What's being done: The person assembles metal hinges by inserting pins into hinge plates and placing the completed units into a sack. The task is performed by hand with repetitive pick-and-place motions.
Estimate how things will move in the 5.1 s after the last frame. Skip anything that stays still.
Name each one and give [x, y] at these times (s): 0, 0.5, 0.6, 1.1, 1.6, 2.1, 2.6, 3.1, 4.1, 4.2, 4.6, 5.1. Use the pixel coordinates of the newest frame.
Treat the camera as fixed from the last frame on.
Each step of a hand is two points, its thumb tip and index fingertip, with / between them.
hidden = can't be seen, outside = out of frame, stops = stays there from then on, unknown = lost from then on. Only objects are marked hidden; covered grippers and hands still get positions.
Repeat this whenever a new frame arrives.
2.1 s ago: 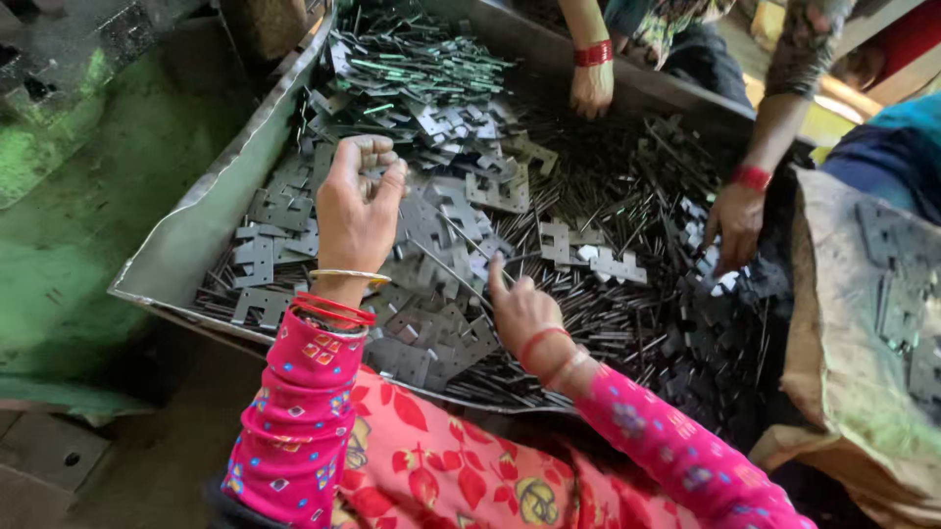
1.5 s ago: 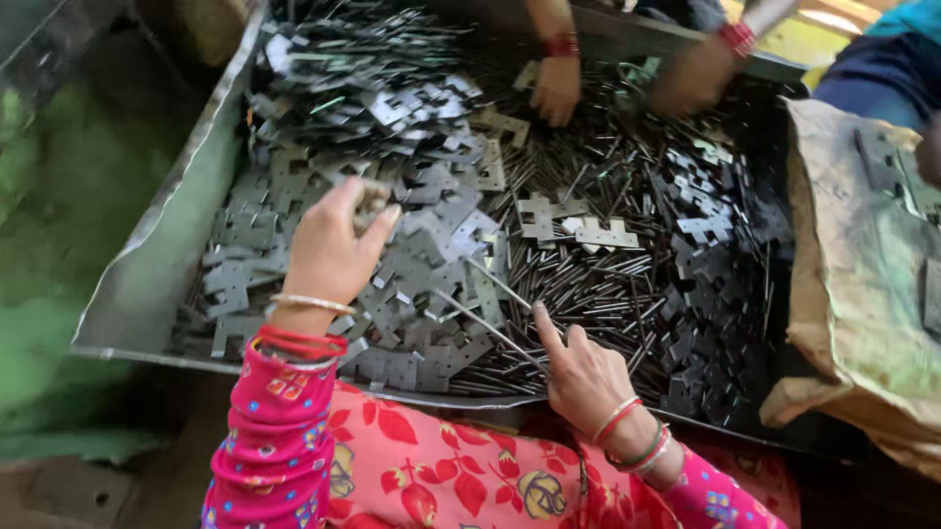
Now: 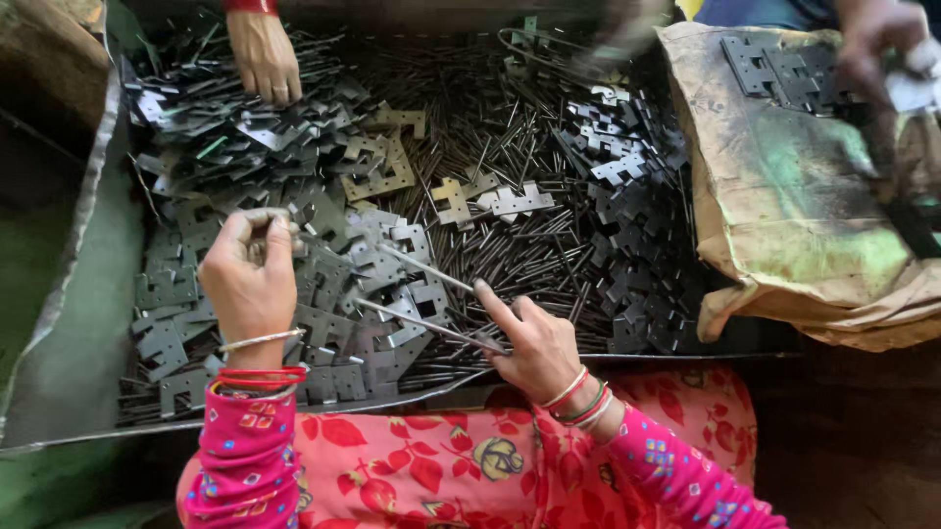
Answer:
U-shaped metal tongs: [453, 313] [460, 277] [466, 271] [551, 255] [628, 232] [599, 242] [611, 248] [540, 219] [521, 268] [530, 269] [427, 347] [516, 266]
left hand: [279, 211]/[280, 210] [460, 280]/[468, 303] [454, 269]/[473, 283] [531, 292]/[534, 254] [630, 242]/[622, 240] [579, 264]/[578, 227] [631, 242]/[654, 216] [530, 207]/[532, 168] [501, 267]/[509, 232] [515, 272]/[522, 241] [410, 351]/[436, 311] [491, 284]/[516, 234]
right hand: [486, 340]/[477, 279] [479, 303]/[466, 325] [495, 304]/[488, 327] [689, 299]/[694, 319] [705, 300]/[703, 313] [688, 302]/[694, 314] [687, 307]/[694, 316] [684, 312]/[688, 321] [677, 312]/[686, 325] [672, 311]/[682, 326] [671, 307]/[680, 324] [680, 305]/[688, 322]

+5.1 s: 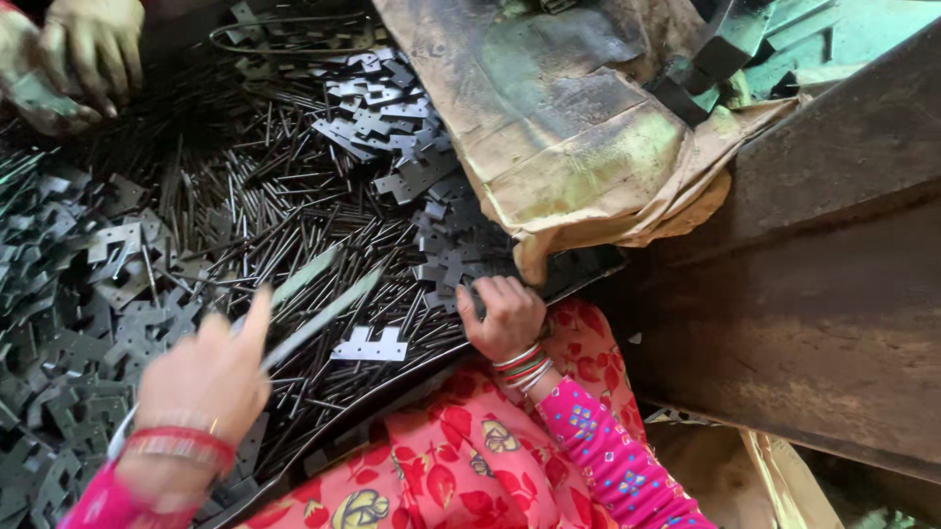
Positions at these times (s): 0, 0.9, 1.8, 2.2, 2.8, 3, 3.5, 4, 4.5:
U-shaped metal tongs: [279, 326] [273, 311] [377, 293] [289, 278] [353, 229] [369, 217] [259, 357] [35, 496] [46, 491]
left hand: [256, 362]/[263, 293] [245, 318]/[255, 269] [338, 306]/[364, 262] [262, 324]/[277, 255] [390, 197]/[403, 163] [339, 236]/[349, 198] [246, 384]/[238, 321] [173, 415]/[207, 392] [135, 416]/[89, 435]
right hand: [460, 286]/[478, 297] [453, 291]/[474, 300] [464, 292]/[475, 301] [462, 293]/[478, 303] [462, 298]/[479, 308] [462, 299]/[479, 309] [463, 295]/[478, 308] [398, 301]/[415, 298] [233, 409]/[215, 388]

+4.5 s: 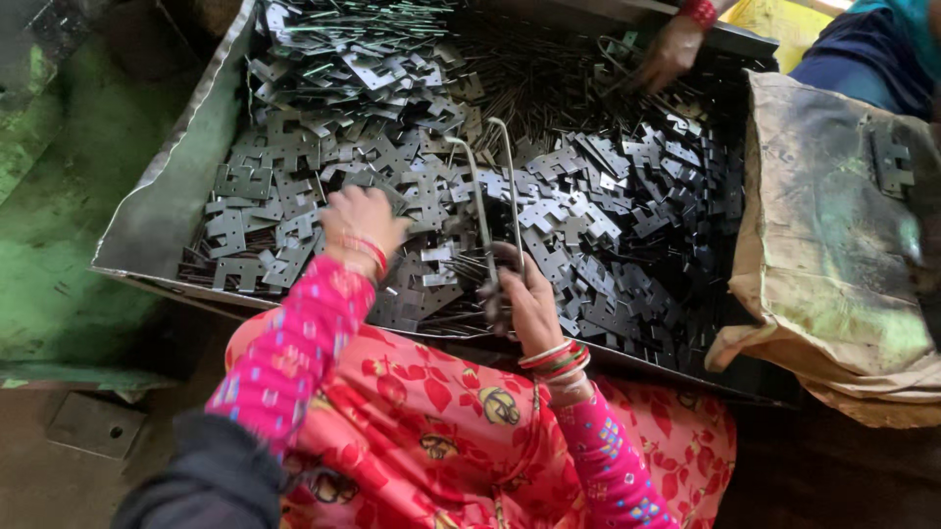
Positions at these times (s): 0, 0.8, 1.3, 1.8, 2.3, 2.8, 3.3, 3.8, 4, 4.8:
U-shaped metal tongs: [496, 228] [377, 284] [299, 247] stops
notched metal hinge plate: hidden hidden [540, 227] [545, 254] [563, 266] [563, 267] [494, 248] [567, 253] [678, 227] [856, 222]
notched metal hinge plate: hidden hidden [454, 215] [430, 135] [433, 149] [456, 197] [478, 242] [556, 253] [668, 226] [847, 220]
left hand: [413, 224]/[377, 210] [392, 215]/[380, 194] [444, 203]/[440, 198] [421, 152]/[405, 116] [455, 178]/[451, 178] [480, 187]/[484, 196] [484, 207]/[511, 232] [474, 258]/[473, 238] [457, 254]/[461, 249] [417, 106]/[435, 133]
right hand: [502, 276]/[493, 253] [391, 318]/[404, 269] [527, 238]/[540, 237] [570, 254]/[560, 254] [565, 285]/[572, 271] [566, 285]/[574, 270] [495, 259]/[511, 236] [572, 270]/[574, 262] [684, 247]/[692, 243] [574, 269]/[597, 264]

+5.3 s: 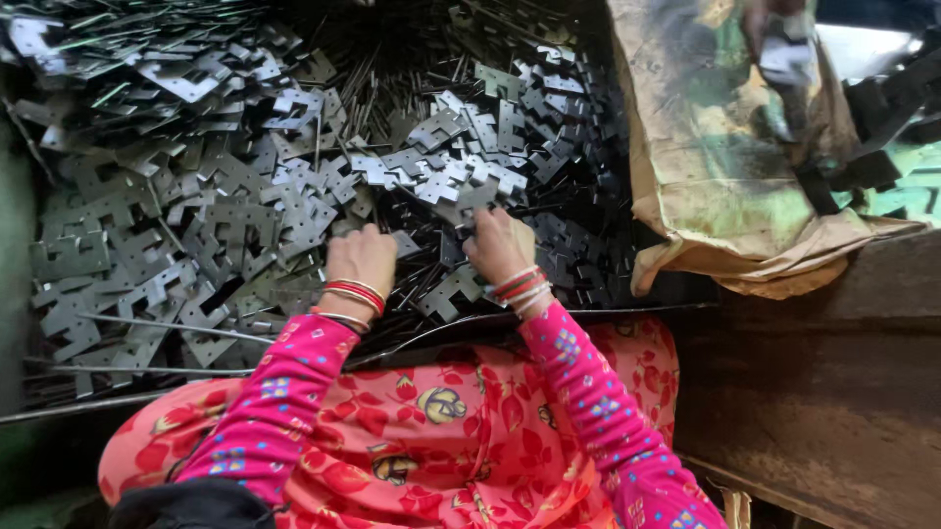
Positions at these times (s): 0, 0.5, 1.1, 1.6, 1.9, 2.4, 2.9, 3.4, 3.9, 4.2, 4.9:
notched metal hinge plate: [385, 244] [314, 198] [390, 258] [450, 249] [447, 263] [578, 195] [751, 144] [749, 154] hidden hidden hidden
notched metal hinge plate: [473, 203] [492, 257] [408, 262] [464, 246] [464, 259] [591, 196] [760, 146] [757, 154] hidden hidden hidden
notched metal hinge plate: hidden hidden hidden hidden hidden [362, 311] [375, 212] [328, 224] [374, 240] [295, 190] [376, 253]
notched metal hinge plate: hidden hidden hidden hidden hidden hidden hidden hidden [514, 245] [525, 217] [393, 255]
left hand: [381, 251]/[379, 249] [356, 208]/[362, 206] [394, 230]/[418, 227] [355, 266]/[341, 260] [343, 290]/[341, 284] [364, 282]/[346, 268] [350, 197]/[353, 184] [311, 175]/[341, 184] [376, 261]/[365, 249] [314, 168]/[322, 175] [355, 209]/[401, 217]
right hand: [469, 238]/[482, 222] [517, 264]/[523, 259] [419, 304]/[430, 275] [466, 262]/[461, 251] [468, 273]/[465, 261] [597, 225]/[601, 215] [734, 150]/[769, 140] [472, 263]/[495, 237] [532, 233]/[525, 233] [533, 243]/[542, 218] [413, 262]/[421, 232]

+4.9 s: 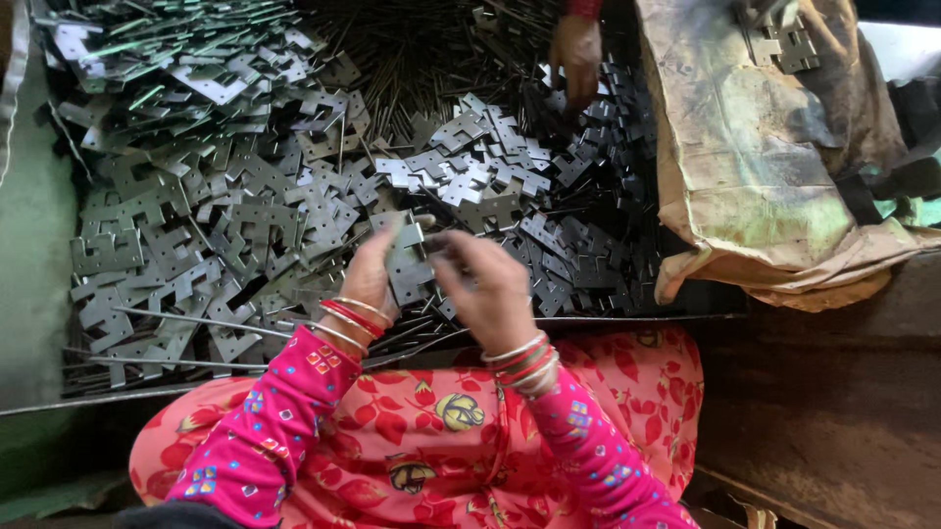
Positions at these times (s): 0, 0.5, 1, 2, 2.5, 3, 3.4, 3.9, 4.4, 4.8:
notched metal hinge plate: [403, 257] [468, 262] [785, 139] [767, 143] [767, 143] hidden hidden hidden hidden hidden
notched metal hinge plate: [419, 260] [484, 258] [800, 139] [780, 146] [780, 146] hidden hidden hidden hidden hidden
notched metal hinge plate: hidden hidden [340, 215] [382, 181] [488, 261] [455, 263] [458, 258] [448, 247] [455, 257] [462, 267]
notched metal hinge plate: hidden hidden hidden [470, 297] [530, 296] [497, 285] [473, 264] [459, 248] [466, 258] [477, 264]
left hand: [383, 212]/[427, 222] [356, 217]/[317, 200] [327, 186]/[315, 186] [399, 208]/[407, 200] [486, 281]/[480, 259] [452, 224]/[484, 254] [445, 215]/[485, 253] [418, 217]/[475, 243] [440, 229]/[476, 246] [449, 223]/[488, 239]
right hand: [437, 267]/[447, 237] [489, 272]/[486, 255] [782, 140]/[800, 134] [477, 293]/[503, 269] [552, 295]/[561, 287] [514, 278]/[512, 259] [513, 260]/[522, 236] [465, 269]/[471, 260] [482, 269]/[484, 266] [480, 279]/[473, 268]

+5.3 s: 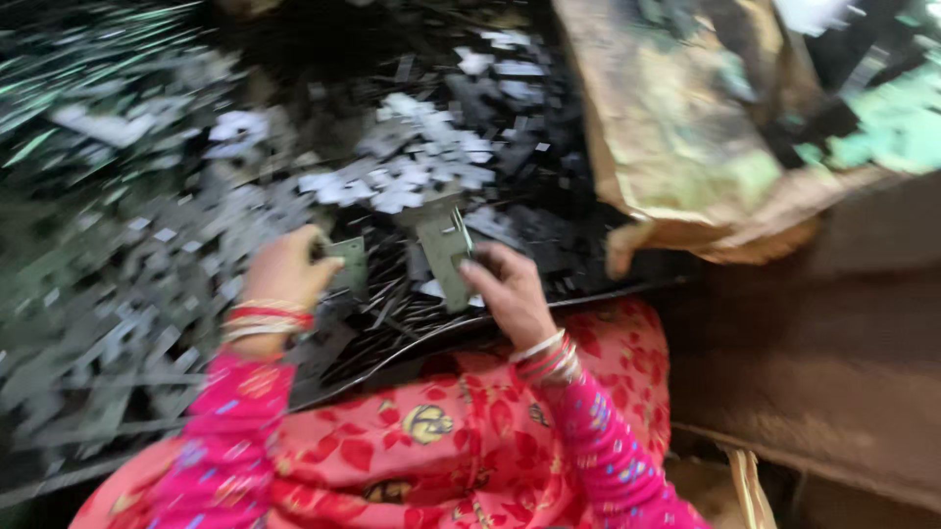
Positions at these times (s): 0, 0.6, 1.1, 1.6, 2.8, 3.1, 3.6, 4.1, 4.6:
notched metal hinge plate: [443, 257] [692, 103] [697, 100] [697, 100] [697, 100] [697, 100] [697, 100] [697, 100] hidden
notched metal hinge plate: [456, 253] [704, 104] [708, 102] [708, 102] [708, 102] [708, 102] [708, 102] [708, 102] hidden
notched metal hinge plate: [341, 264] [236, 214] [353, 238] [363, 241] [400, 263] [420, 262] [750, 81] [730, 98] [730, 98]
notched metal hinge plate: hidden hidden [469, 266] [496, 236] [415, 258] [437, 257] [764, 80] [745, 99] [745, 99]
notched metal hinge plate: hidden hidden hidden hidden hidden hidden [249, 189] [386, 282] [307, 217]
left hand: [341, 261]/[323, 249] [208, 168]/[272, 179] [375, 256]/[352, 252] [368, 260]/[350, 256] [360, 230]/[369, 243] [335, 288]/[330, 296] [188, 175]/[205, 184] [391, 261]/[409, 282] [340, 228]/[328, 232]
right hand: [472, 262]/[470, 252] [695, 97]/[731, 87] [464, 260]/[485, 249] [507, 233]/[513, 236] [428, 269]/[417, 258] [443, 264]/[438, 253] [751, 95]/[761, 91] [566, 164]/[575, 154] [461, 228]/[473, 206]

